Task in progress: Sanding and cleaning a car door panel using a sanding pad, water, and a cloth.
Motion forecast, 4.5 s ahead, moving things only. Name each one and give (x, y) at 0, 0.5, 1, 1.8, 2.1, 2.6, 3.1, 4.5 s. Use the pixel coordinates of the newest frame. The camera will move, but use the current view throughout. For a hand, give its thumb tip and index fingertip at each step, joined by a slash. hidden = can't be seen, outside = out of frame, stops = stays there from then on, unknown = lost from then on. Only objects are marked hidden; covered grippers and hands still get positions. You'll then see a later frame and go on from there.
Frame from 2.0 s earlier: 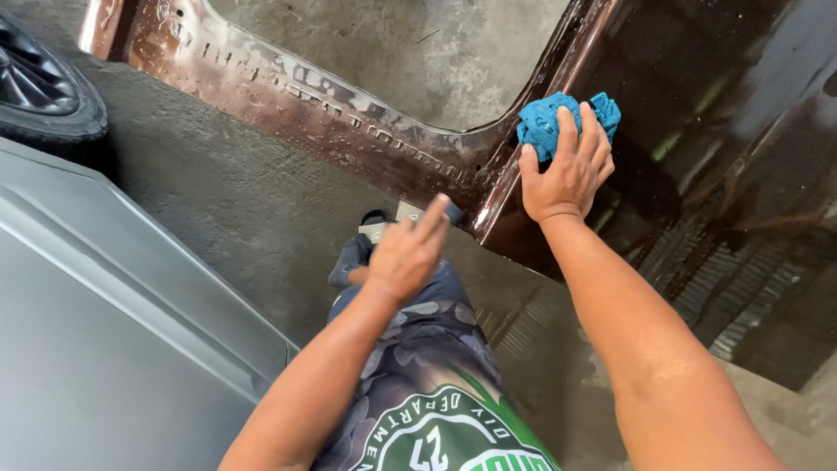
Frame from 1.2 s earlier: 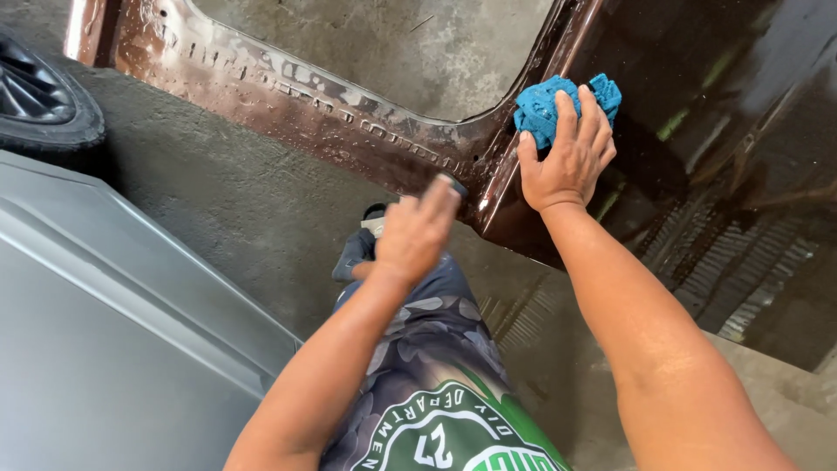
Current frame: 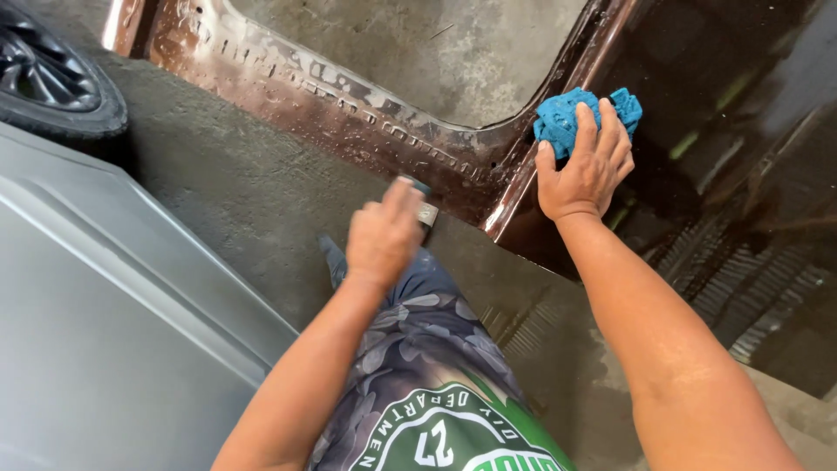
dark gray sanding pad: (411, 191) (426, 190) (483, 208) (480, 211) (438, 173) (474, 220) (435, 198) (446, 206)
left hand: (412, 224)/(417, 192) (426, 219)/(427, 186) (468, 234)/(483, 209) (459, 228)/(472, 203) (437, 202)/(443, 173) (451, 239)/(465, 213) (430, 224)/(440, 199) (435, 229)/(445, 211)

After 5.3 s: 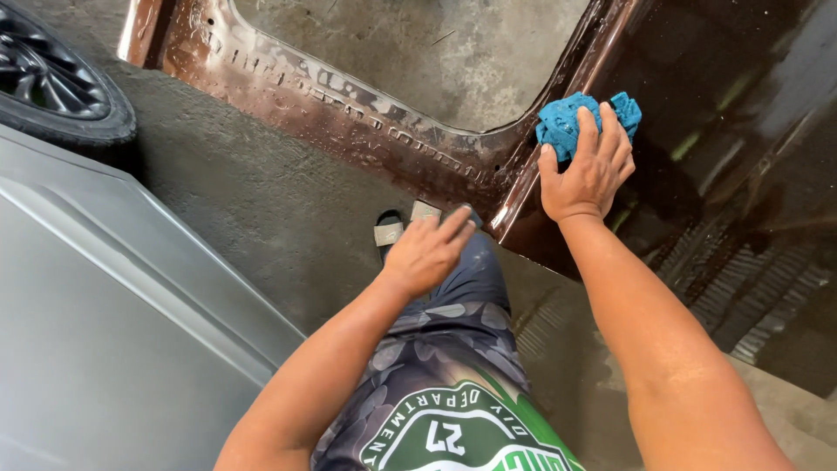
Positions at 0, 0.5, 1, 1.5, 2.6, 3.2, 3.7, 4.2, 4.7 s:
dark gray sanding pad: (468, 218) (435, 182) (334, 139) (283, 128) (331, 128) (248, 88) (274, 102) (260, 99) (241, 102)
blue cloth: (583, 123) (585, 122) (554, 126) (400, 140) (400, 128) stops
left hand: (445, 238)/(456, 211) (428, 215)/(438, 190) (361, 164)/(355, 139) (297, 148)/(278, 124) (319, 145)/(324, 118) (260, 110)/(243, 79) (289, 139)/(282, 107) (283, 125)/(279, 98) (268, 125)/(256, 96)
right hand: (545, 151)/(582, 109) (546, 149)/(584, 109) (524, 158)/(535, 121) (378, 188)/(365, 143) (391, 160)/(391, 115) stops

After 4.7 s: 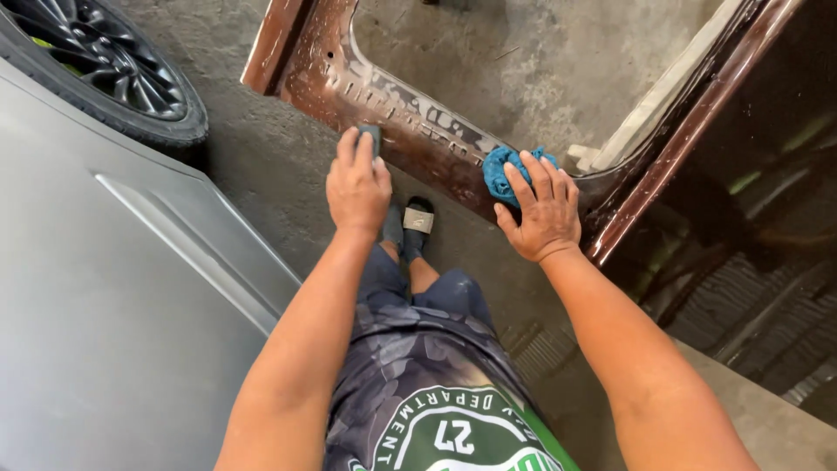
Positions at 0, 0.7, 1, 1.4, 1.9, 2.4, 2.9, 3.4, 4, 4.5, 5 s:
dark gray sanding pad: (369, 143) (408, 164) (469, 192) (466, 193) (413, 159) (297, 106) (413, 165) (363, 139) (386, 133) (421, 162) (376, 137)
blue cloth: (514, 174) (512, 175) (512, 172) (513, 172) (510, 172) (383, 94) (482, 164) stops
left hand: (390, 164)/(384, 138) (408, 189)/(411, 164) (455, 218)/(467, 192) (451, 222)/(468, 199) (390, 187)/(409, 157) (307, 128)/(294, 97) (399, 198)/(412, 169) (368, 174)/(376, 150) (385, 156)/(383, 126) (401, 185)/(409, 154) (373, 173)/(384, 148)
right hand: (499, 204)/(508, 164) (498, 206)/(506, 166) (497, 206)/(505, 166) (499, 205)/(507, 165) (497, 204)/(505, 165) (348, 135)/(342, 92) (469, 203)/(459, 169) (467, 209)/(470, 170) (467, 209)/(470, 170) (466, 207)/(469, 168) (463, 205)/(464, 165)

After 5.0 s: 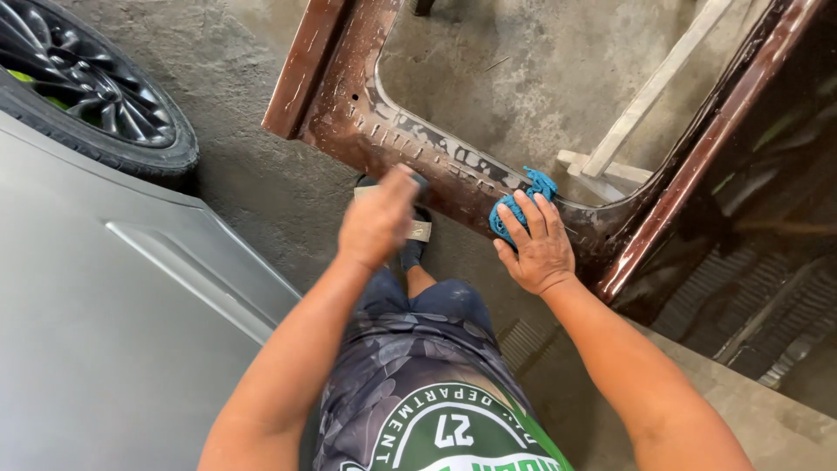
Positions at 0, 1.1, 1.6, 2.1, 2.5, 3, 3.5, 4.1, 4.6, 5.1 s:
dark gray sanding pad: (412, 183) (389, 167) (453, 201) (551, 253) (544, 247) (629, 315) (676, 359) (768, 454) outside outside
blue cloth: (518, 209) (555, 226) (560, 229) (613, 242) (639, 255) (633, 295) (695, 376) (796, 469) outside outside
left hand: (411, 218)/(421, 194) (387, 188)/(386, 164) (449, 227)/(456, 199) (527, 270)/(542, 245) (540, 272)/(546, 242) (628, 332)/(653, 300) (675, 378)/(678, 350) (784, 458)/(780, 447) outside outside
right hand: (497, 243)/(499, 208) (521, 247)/(534, 218) (529, 251)/(541, 220) (596, 274)/(597, 246) (618, 286)/(624, 257) (646, 289)/(629, 279) (696, 374)/(687, 358) outside/(790, 459) outside outside

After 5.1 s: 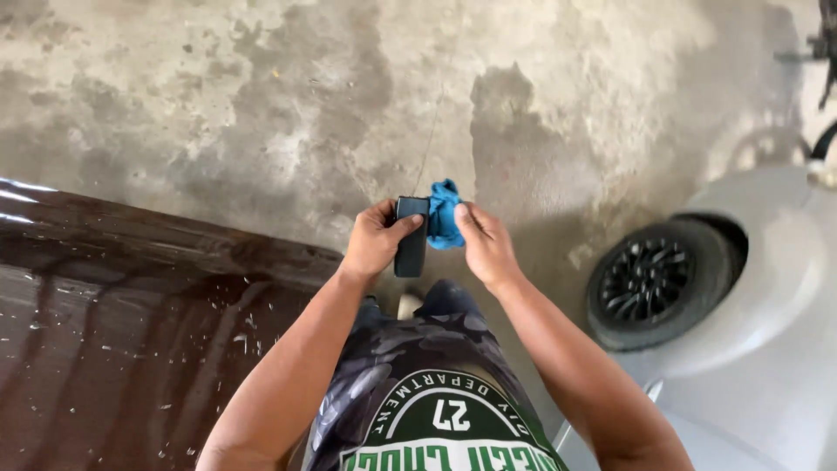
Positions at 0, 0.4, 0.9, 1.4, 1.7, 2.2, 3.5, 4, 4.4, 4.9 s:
dark gray sanding pad: (412, 237) (343, 90) outside outside outside outside outside outside outside outside
blue cloth: (445, 216) (389, 62) outside outside outside outside hidden outside outside outside
left hand: (418, 219)/(418, 215) (340, 70)/(343, 70) outside outside outside outside outside outside outside outside
right hand: (459, 208)/(450, 219) (425, 51)/(429, 63) outside outside outside outside outside outside outside outside

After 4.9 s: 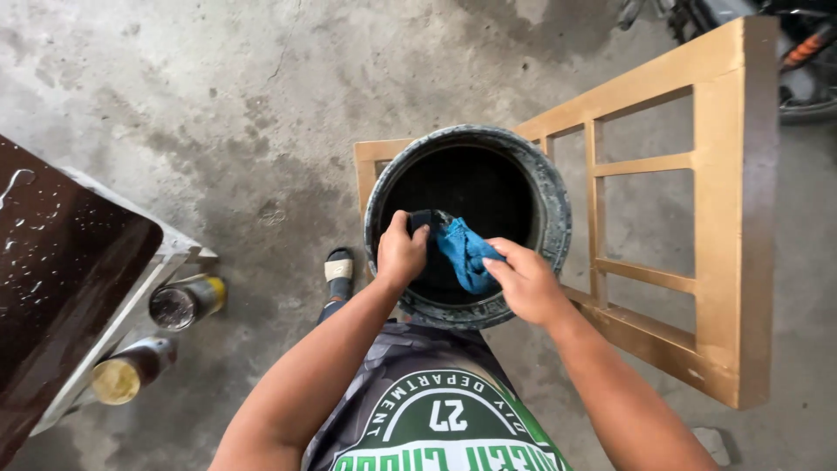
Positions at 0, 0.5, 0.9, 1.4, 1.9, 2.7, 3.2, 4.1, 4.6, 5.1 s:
dark gray sanding pad: (421, 230) (460, 214) (422, 256) (427, 237) (453, 214) (485, 221) (520, 215) (486, 261) (499, 230) (303, 218)
blue cloth: (467, 253) (483, 214) (455, 234) (471, 233) (464, 236) (467, 243) (473, 216) (462, 211) (484, 212) (289, 173)
left hand: (426, 226)/(411, 218) (473, 220)/(471, 214) (425, 238)/(413, 235) (430, 219)/(414, 216) (456, 219)/(463, 214) (448, 221)/(455, 220) (474, 205)/(470, 205) (469, 219)/(457, 208) (487, 201)/(483, 188) (277, 160)/(303, 162)
right hand: (489, 262)/(481, 251) (487, 201)/(481, 200) (453, 242)/(460, 229) (500, 239)/(490, 221) (472, 224)/(475, 202) (489, 221)/(486, 221) (536, 215)/(533, 219) (489, 239)/(498, 235) (491, 221)/(492, 209) (289, 177)/(297, 165)

